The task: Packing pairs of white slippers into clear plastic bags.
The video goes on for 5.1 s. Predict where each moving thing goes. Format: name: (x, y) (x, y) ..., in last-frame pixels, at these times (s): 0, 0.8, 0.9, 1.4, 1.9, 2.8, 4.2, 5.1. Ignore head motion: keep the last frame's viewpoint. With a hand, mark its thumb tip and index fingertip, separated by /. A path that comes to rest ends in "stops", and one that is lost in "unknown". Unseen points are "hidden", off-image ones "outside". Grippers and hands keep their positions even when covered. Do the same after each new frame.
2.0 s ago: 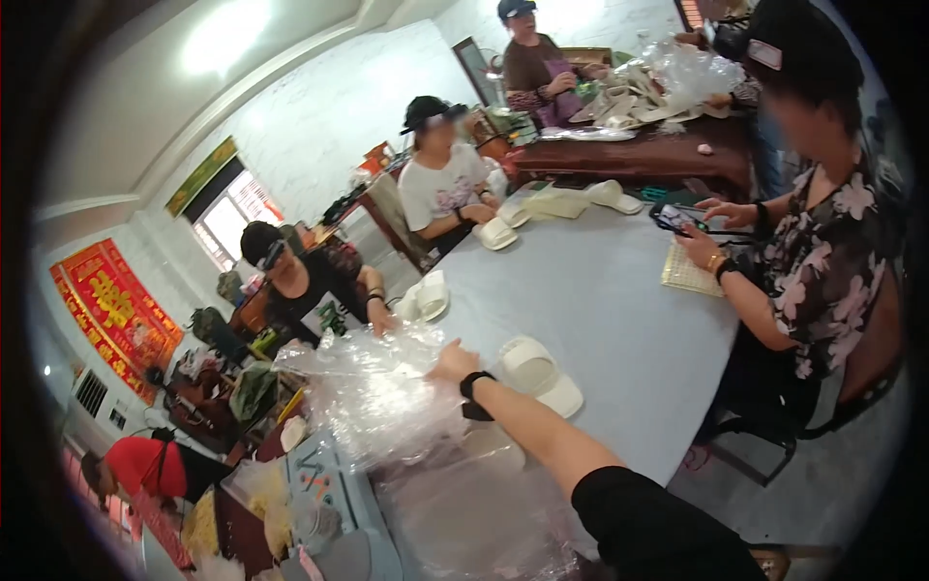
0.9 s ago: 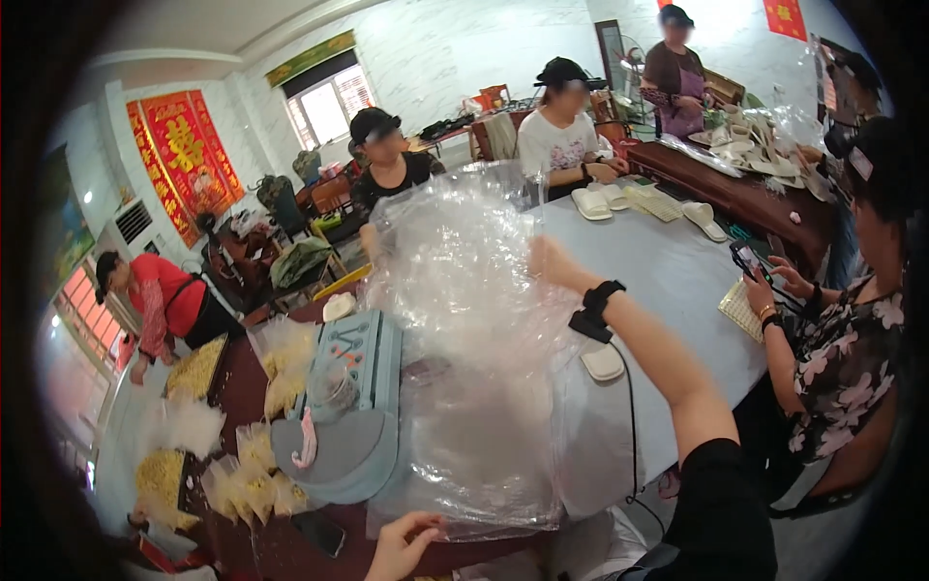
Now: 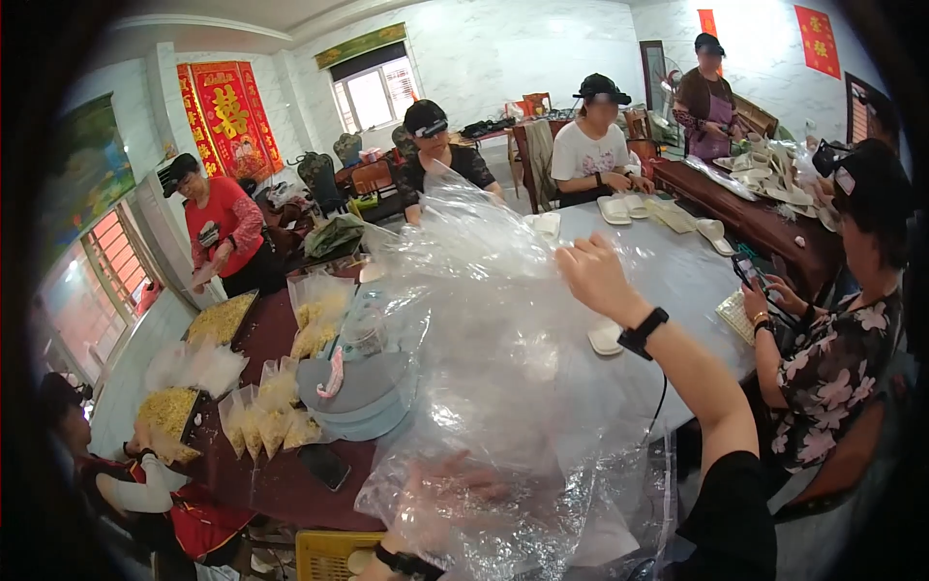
bunch of clear plastic bags: (501, 378) (512, 414) (518, 418) (513, 428) (506, 413) (506, 419) (488, 393) (500, 399)
white slipper: (602, 327) (602, 327) (602, 327) (602, 327) (602, 327) (595, 316) (639, 313) (639, 313)
left hand: (411, 459)/(466, 459) (395, 450)/(441, 436) (386, 452)/(432, 439) (448, 467)/(408, 431) (421, 461)/(381, 437) (473, 508)/(494, 478) (522, 463)/(526, 422) (371, 433)/(388, 437)
right hand: (569, 266)/(568, 265) (572, 472)/(573, 460) (573, 478)/(575, 467) (544, 512)/(548, 506) (535, 485)/(534, 477) (569, 344)/(569, 326) (476, 410)/(441, 386) (450, 417)/(432, 383)

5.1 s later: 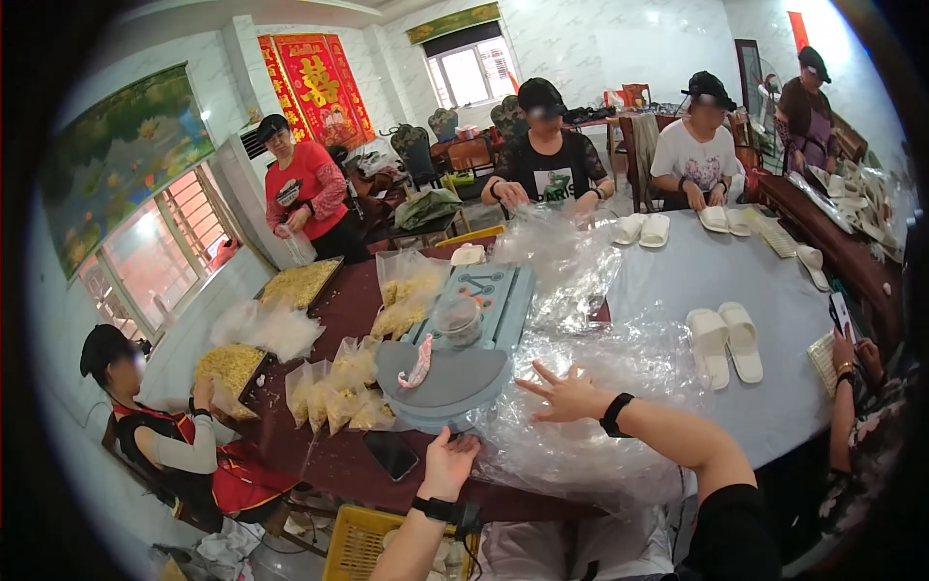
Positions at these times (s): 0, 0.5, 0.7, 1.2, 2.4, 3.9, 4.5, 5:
bunch of clear plastic bags: (588, 410) (589, 409) (592, 410) (593, 409) (607, 418) (621, 420) stops
left hand: (446, 424)/(462, 429) (441, 425)/(458, 430) (437, 431)/(455, 433) (434, 430)/(459, 428) (517, 452)/(511, 424) (581, 486)/(608, 464) (576, 493)/(593, 471) (566, 493)/(596, 476)
right hand: (532, 420)/(520, 381) (533, 429)/(517, 388) (535, 432)/(518, 394) (534, 433)/(517, 396) (593, 434)/(589, 398) (667, 459)/(679, 418) (726, 414)/(753, 363) (618, 469)/(616, 437)

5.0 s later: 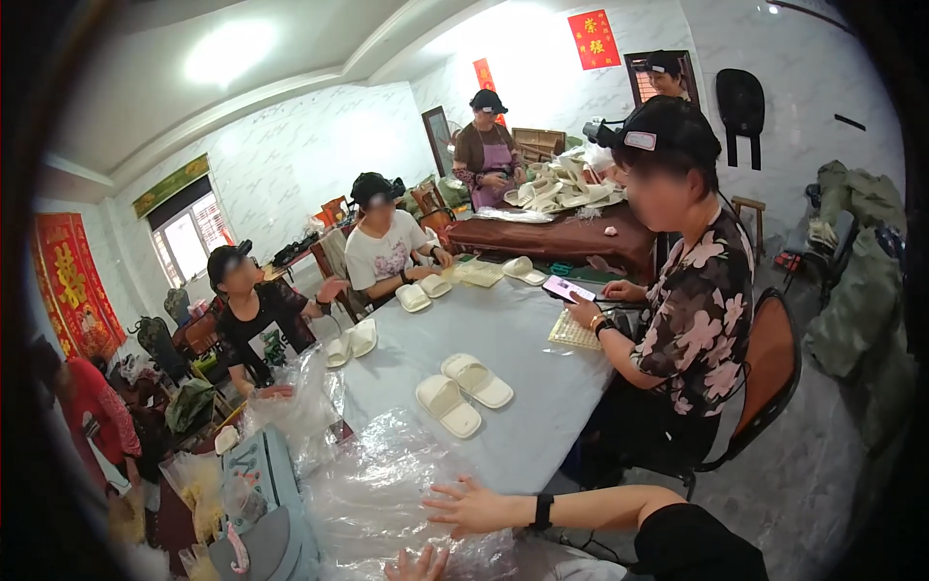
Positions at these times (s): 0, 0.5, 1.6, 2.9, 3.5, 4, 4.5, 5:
left hand: outside/(442, 556) (447, 573)/(444, 557) (445, 571)/(438, 554) (466, 575)/(431, 536) outside/(440, 544) (449, 578)/(427, 537) (429, 574)/(428, 539) (429, 575)/(432, 542)
right hand: (458, 538)/(430, 518) (465, 536)/(442, 522) (377, 444)/(350, 384) (464, 528)/(441, 512) (469, 520)/(447, 486) (454, 532)/(428, 519) (465, 534)/(442, 519) (489, 560)/(455, 561)

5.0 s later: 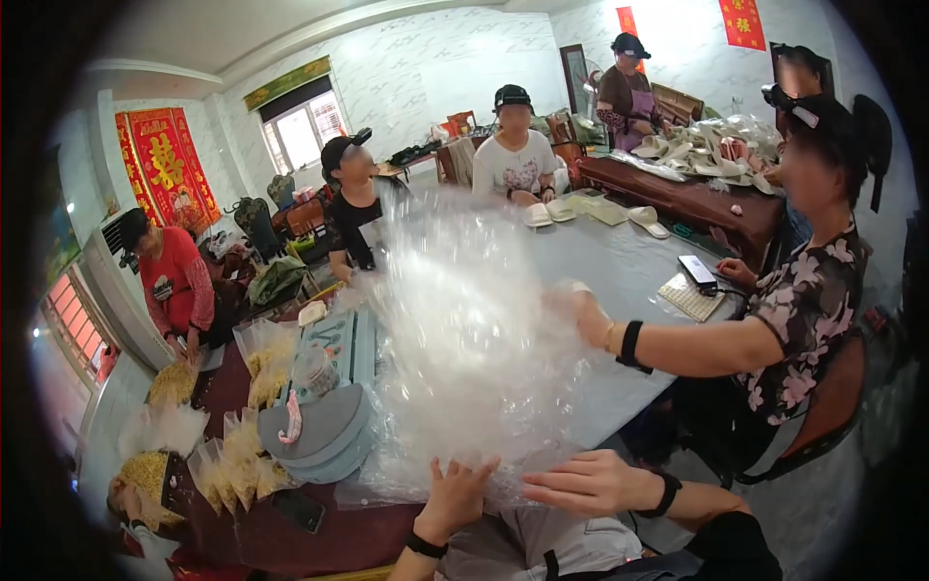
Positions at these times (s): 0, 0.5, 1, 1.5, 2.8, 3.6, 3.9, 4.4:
fluffy bundle of clear plastic bags: (467, 341) (472, 384) (489, 386) (493, 355) (516, 379) (524, 383) (502, 374) (471, 417)
left hand: (477, 495)/(495, 461) (489, 503)/(487, 467) (525, 469)/(505, 416) (516, 470)/(508, 428) (456, 411)/(453, 401) (512, 417)/(469, 389) (441, 417)/(428, 384) (379, 432)/(386, 427)
right hand: (560, 489)/(532, 480) (529, 418)/(507, 384) (516, 433)/(484, 390) (548, 352)/(522, 336) (512, 399)/(493, 358) (515, 400)/(497, 361) (528, 368)/(514, 330) (571, 477)/(503, 459)

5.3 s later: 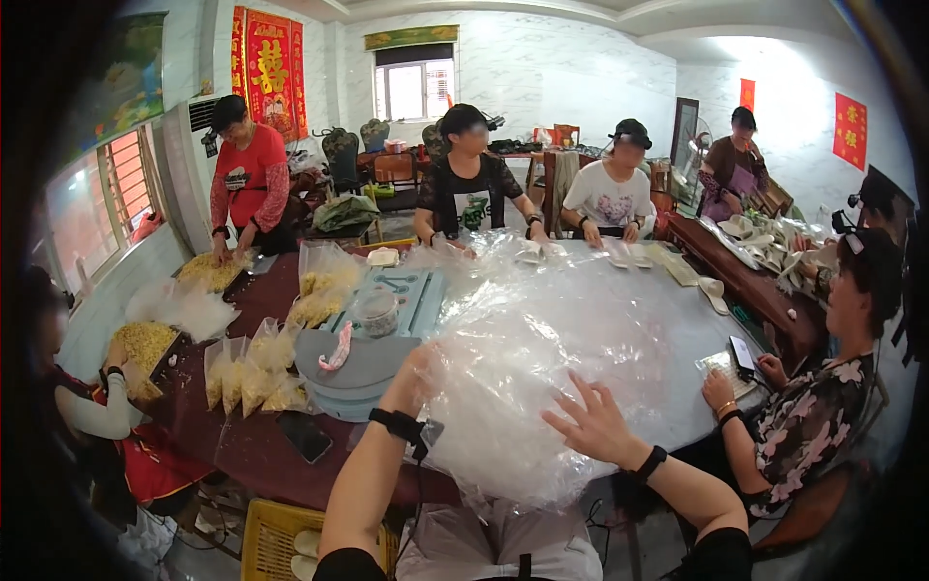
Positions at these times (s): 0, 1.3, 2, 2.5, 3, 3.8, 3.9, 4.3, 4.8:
fluffy bundle of clear plastic bags: (530, 378) (525, 398) (514, 400) (510, 402) (514, 404) (511, 406) (509, 407) (497, 401) (496, 403)
left hand: (431, 342)/(451, 345) (467, 402)/(451, 360) (468, 451)/(460, 409) (421, 440)/(409, 421) (342, 416)/(367, 422) (332, 415)/(359, 414) (330, 413)/(359, 411) (329, 414)/(361, 412) (340, 416)/(365, 428)
right hand: (560, 437)/(532, 415) (518, 452)/(483, 406) (460, 398)/(436, 377) (434, 417)/(423, 377) (431, 418)/(423, 382) (432, 424)/(421, 390) (430, 423)/(420, 389) (410, 408)/(408, 379) (416, 401)/(414, 373)

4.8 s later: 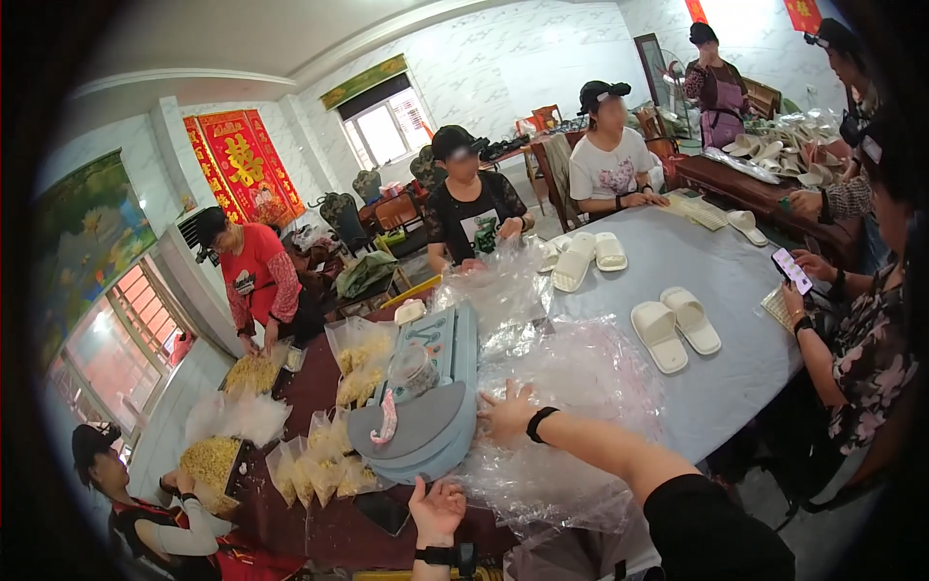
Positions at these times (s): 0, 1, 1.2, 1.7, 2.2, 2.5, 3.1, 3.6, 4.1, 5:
left hand: (416, 474)/(444, 479) (452, 467)/(451, 459) (512, 478)/(476, 444) (587, 480)/(577, 426) (578, 514)/(606, 491) (576, 519)/(606, 496) (575, 471)/(570, 439) (552, 482)/(538, 439) (568, 474)/(561, 441) (576, 499)/(575, 447)
right hand: (488, 438)/(479, 411) (532, 418)/(515, 383) (536, 391)/(520, 364) (583, 410)/(561, 368) (571, 379)/(557, 351) (537, 432)/(528, 394) (564, 428)/(565, 388) (630, 445)/(621, 410) (610, 433)/(606, 396) (666, 348)/(672, 329)

